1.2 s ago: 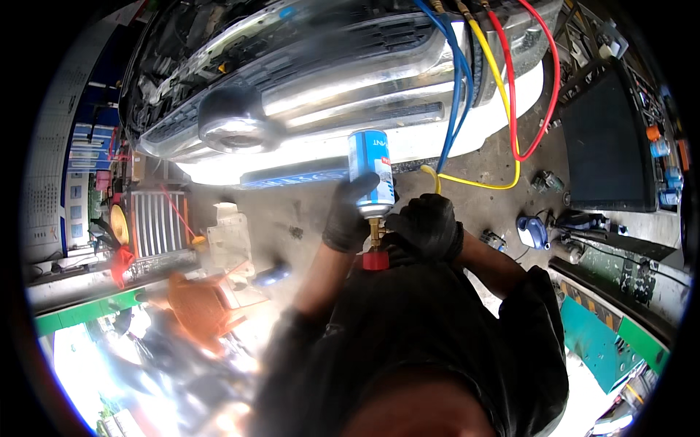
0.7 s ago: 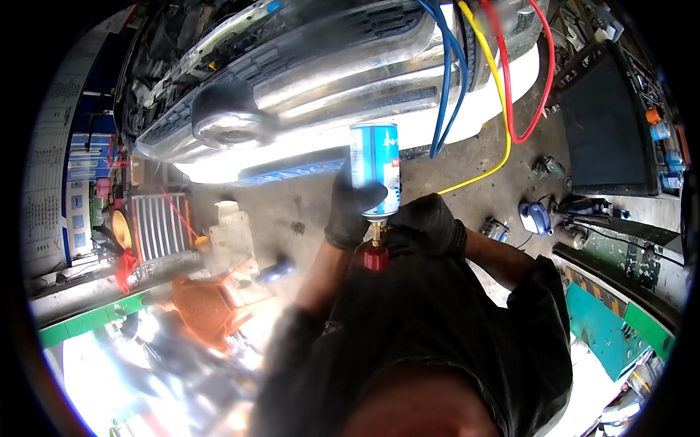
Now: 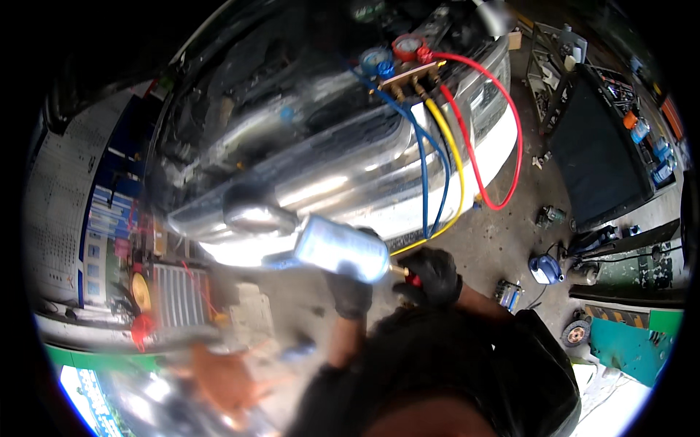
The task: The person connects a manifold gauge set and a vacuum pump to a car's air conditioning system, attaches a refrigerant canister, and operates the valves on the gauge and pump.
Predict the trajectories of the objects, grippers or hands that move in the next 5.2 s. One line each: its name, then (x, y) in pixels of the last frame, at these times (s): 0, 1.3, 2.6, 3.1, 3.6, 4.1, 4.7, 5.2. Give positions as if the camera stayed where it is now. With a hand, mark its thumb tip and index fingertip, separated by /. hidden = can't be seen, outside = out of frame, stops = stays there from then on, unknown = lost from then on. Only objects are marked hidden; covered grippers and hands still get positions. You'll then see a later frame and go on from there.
blue and white refrigerant can: (341, 249) (314, 224) (330, 199) (326, 240) (296, 223) (332, 247) (387, 280) (397, 315)
brass can tap with red knob: (408, 276) (376, 245) (398, 225) (386, 267) (355, 232) (383, 264) (420, 306) (433, 318)
yellow charging hose: (462, 188) (473, 173) (463, 158) (460, 166) (457, 191) (454, 202) (493, 217) (494, 216)
left hand: (354, 262)/(347, 236) (324, 231)/(328, 211) (362, 208)/(344, 192) (348, 243)/(335, 211) (317, 214)/(289, 213) (309, 178)/(261, 185) (392, 281)/(369, 244) (413, 318)/(388, 283)
right hand: (399, 285)/(403, 261) (368, 258)/(373, 239) (391, 236)/(392, 221) (386, 279)/(377, 274) (362, 250)/(364, 241) (373, 275)/(370, 258) (427, 321)/(419, 314) (435, 321)/(441, 318)

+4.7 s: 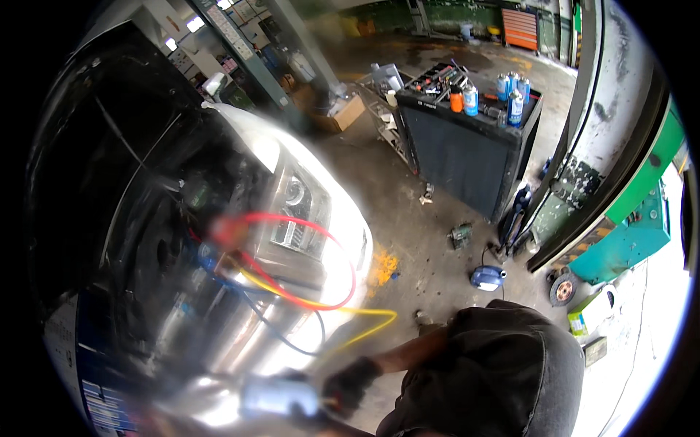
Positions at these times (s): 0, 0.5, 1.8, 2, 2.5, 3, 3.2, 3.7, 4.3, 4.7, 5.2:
blue and white refrigerant can: (280, 398) (304, 417) (284, 327) (284, 333) (282, 339) (283, 336) (284, 334) (277, 337) (279, 346) (272, 350) (289, 372)
brass can tap with red knob: (329, 403) (354, 405) (335, 287) (332, 293) (329, 302) (336, 300) (338, 301) (334, 303) (331, 307) (329, 314) (335, 323)
yellow charging hose: (350, 310) (355, 307) (292, 286) (294, 287) (295, 290) (298, 291) (295, 290) (294, 288) (294, 287) (303, 283) (289, 302)
left hand: (276, 398)/(260, 380) (309, 416)/(291, 398) (292, 322)/(283, 311) (293, 328)/(278, 321) (292, 334)/(278, 329) (292, 330)/(275, 327) (296, 328)/(276, 323) (282, 337)/(270, 324) (278, 353)/(267, 331) (270, 354)/(263, 335) (293, 376)/(280, 357)
right hand: (339, 411)/(335, 408) (357, 406)/(362, 402) (340, 288)/(323, 281) (337, 291)/(326, 296) (336, 308)/(320, 301) (343, 313)/(322, 298) (343, 311)/(322, 296) (342, 312)/(325, 304) (339, 315)/(321, 308) (337, 322)/(316, 311) (342, 324)/(328, 327)

